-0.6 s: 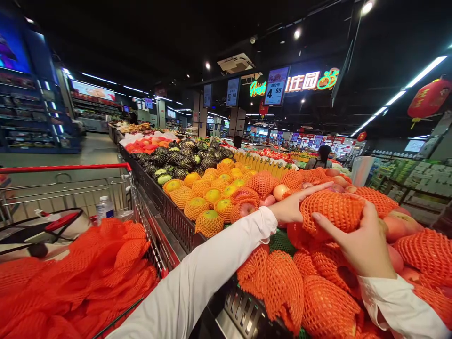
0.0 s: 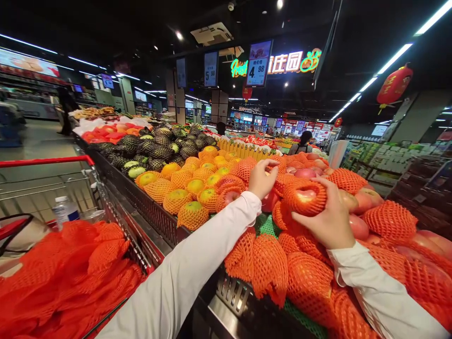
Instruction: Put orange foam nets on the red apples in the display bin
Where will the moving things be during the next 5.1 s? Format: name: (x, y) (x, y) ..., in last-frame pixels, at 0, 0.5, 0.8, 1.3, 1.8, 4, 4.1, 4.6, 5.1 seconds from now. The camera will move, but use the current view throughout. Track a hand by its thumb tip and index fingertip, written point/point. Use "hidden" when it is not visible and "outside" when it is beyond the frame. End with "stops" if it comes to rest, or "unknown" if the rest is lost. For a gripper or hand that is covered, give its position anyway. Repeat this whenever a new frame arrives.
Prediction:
red apple in orange foam net: (305, 198) (302, 197) (303, 184) (274, 164) (277, 205) (267, 226) stops
red apple: hidden hidden hidden hidden hidden (250, 212) (251, 210) (278, 198) (283, 219)
red apple partly in orange foam net: (230, 192) (230, 192) (230, 192) (230, 192) (230, 192) (230, 192) (230, 192) (230, 192) (236, 201)
left hand: (276, 168)/(280, 165) (289, 162)/(307, 180) (308, 192)/(298, 169) (281, 179)/(272, 152) (265, 227)/(278, 190) (253, 223)/(257, 204) (251, 226)/(257, 198) (280, 216)/(281, 190) (249, 176)/(238, 186)
right hand: (294, 206)/(311, 179) (286, 211)/(314, 180) (287, 207)/(320, 178) (277, 227)/(278, 226) (282, 223)/(286, 224) (281, 231)/(282, 223) (281, 231)/(282, 222) (277, 227)/(286, 188) (281, 234)/(276, 201)

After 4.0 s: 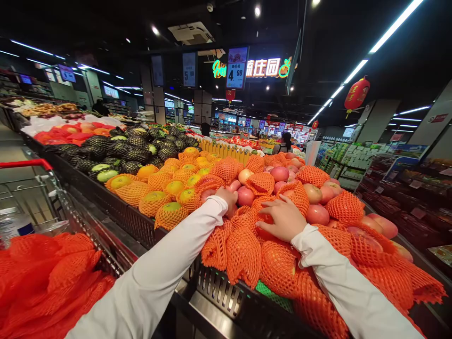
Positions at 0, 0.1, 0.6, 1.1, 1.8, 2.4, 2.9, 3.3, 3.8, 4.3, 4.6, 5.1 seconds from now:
red apple: (230, 208) (231, 207) (252, 192) (255, 211) (258, 210) (255, 224) (249, 227) (248, 229) (250, 229) (254, 220) stops
orange foam net: hidden hidden hidden hidden hidden hidden hidden (58, 274) (14, 268) (263, 151) (271, 183) (272, 184)
red apple partly in orange foam net: (208, 189) (208, 189) (208, 189) (215, 198) (221, 202) (209, 186) stops
left hand: (233, 218)/(237, 200) (231, 221)/(238, 195) (254, 208)/(257, 185) (228, 174)/(218, 184) (223, 211)/(219, 210) (104, 232)/(111, 230) (55, 306)/(52, 304) (79, 275)/(75, 278) (18, 268)/(10, 268) (241, 173)/(241, 172) (265, 190)/(259, 181) (267, 198)/(266, 188)
right hand: (257, 222)/(259, 216) (257, 222)/(259, 215) (253, 219)/(261, 184) (257, 225)/(253, 195) (257, 224)/(253, 195) (259, 232)/(248, 204) (259, 231)/(248, 202) (258, 232)/(247, 197) (255, 231)/(253, 205) (254, 210)/(261, 178) (258, 199)/(268, 194) (259, 200)/(273, 175)

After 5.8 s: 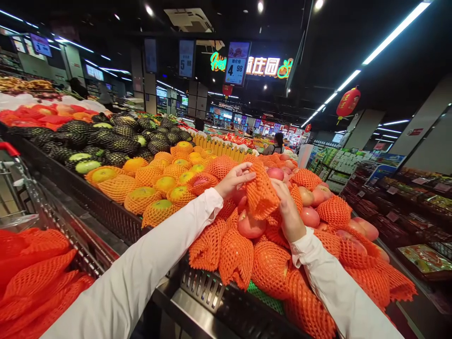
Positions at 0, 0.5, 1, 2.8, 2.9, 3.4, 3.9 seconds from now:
red apple: (251, 223) (251, 223) hidden (256, 207) (261, 200) (267, 194) (284, 193)
orange foam net: (260, 190) (252, 206) (237, 233) (266, 185) (277, 176) (286, 176) (295, 172)
right hand: (273, 201)/(261, 183) (263, 196)/(265, 196) (255, 214)/(253, 196) (249, 206)/(258, 194) (260, 196)/(264, 185) (270, 188)/(266, 181) (292, 183)/(289, 182)

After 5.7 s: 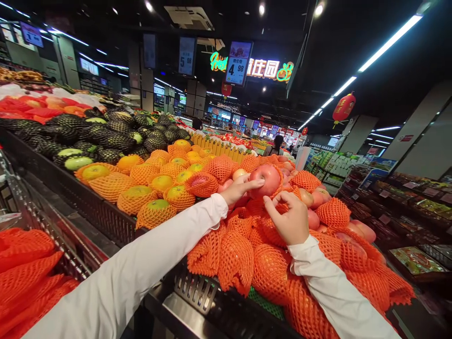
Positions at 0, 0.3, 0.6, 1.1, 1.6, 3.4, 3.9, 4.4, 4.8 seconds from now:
red apple: (265, 180) (265, 189) (268, 193) (268, 193) (265, 195) (260, 188) (255, 182) (256, 183) (268, 189)
orange foam net: (272, 165) (274, 176) (278, 182) (276, 181) (268, 180) (269, 178) (259, 180) (260, 181) (268, 189)
left hand: (264, 181)/(264, 180) (268, 199)/(266, 175) (269, 205)/(269, 173) (261, 177)/(261, 175) (255, 172)/(253, 176) (263, 186)/(267, 184) (264, 186)/(255, 175) (266, 191)/(258, 166) (268, 208)/(267, 166)
right hand: (265, 197)/(277, 210) (256, 203)/(283, 180) (252, 206)/(274, 179) (258, 203)/(277, 179) (255, 204)/(273, 181) (276, 189)/(275, 196) (269, 198)/(272, 207) (262, 200)/(262, 191) (257, 200)/(281, 175)

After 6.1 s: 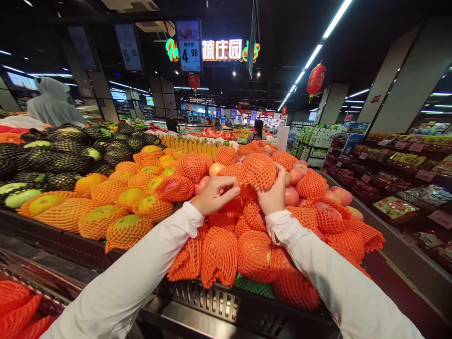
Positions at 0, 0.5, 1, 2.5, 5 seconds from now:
red apple: (259, 171) (238, 187) (234, 180) (179, 206) (173, 206)
orange foam net: (259, 171) (238, 187) (234, 180) (179, 206) (173, 206)
left hand: (240, 186)/(230, 194) (229, 181)/(239, 173) (238, 189)/(237, 165) (186, 211)/(163, 194) outside
right hand: (251, 181)/(270, 164) (238, 193)/(238, 172) (242, 186)/(249, 168) (232, 189)/(232, 189) (230, 212)/(229, 209)

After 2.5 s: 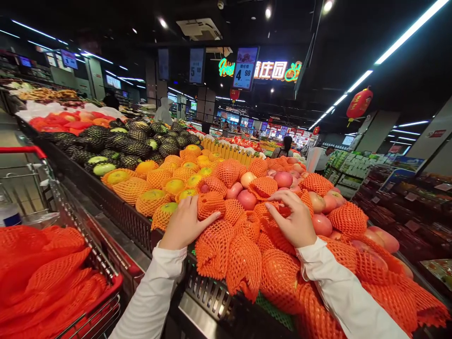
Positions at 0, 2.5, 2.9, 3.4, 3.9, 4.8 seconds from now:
orange foam net: hidden hidden outside (149, 225) (314, 170) (288, 181)
left hand: (220, 212)/(202, 192) (5, 321)/outside outside (146, 231)/(117, 236) (297, 187)/(299, 182) (279, 181)/(271, 187)
right hand: (268, 203)/(268, 203) (259, 224)/(257, 221) (259, 225)/(257, 222) (255, 226)/(256, 221) (322, 186)/(316, 180) (292, 191)/(297, 180)

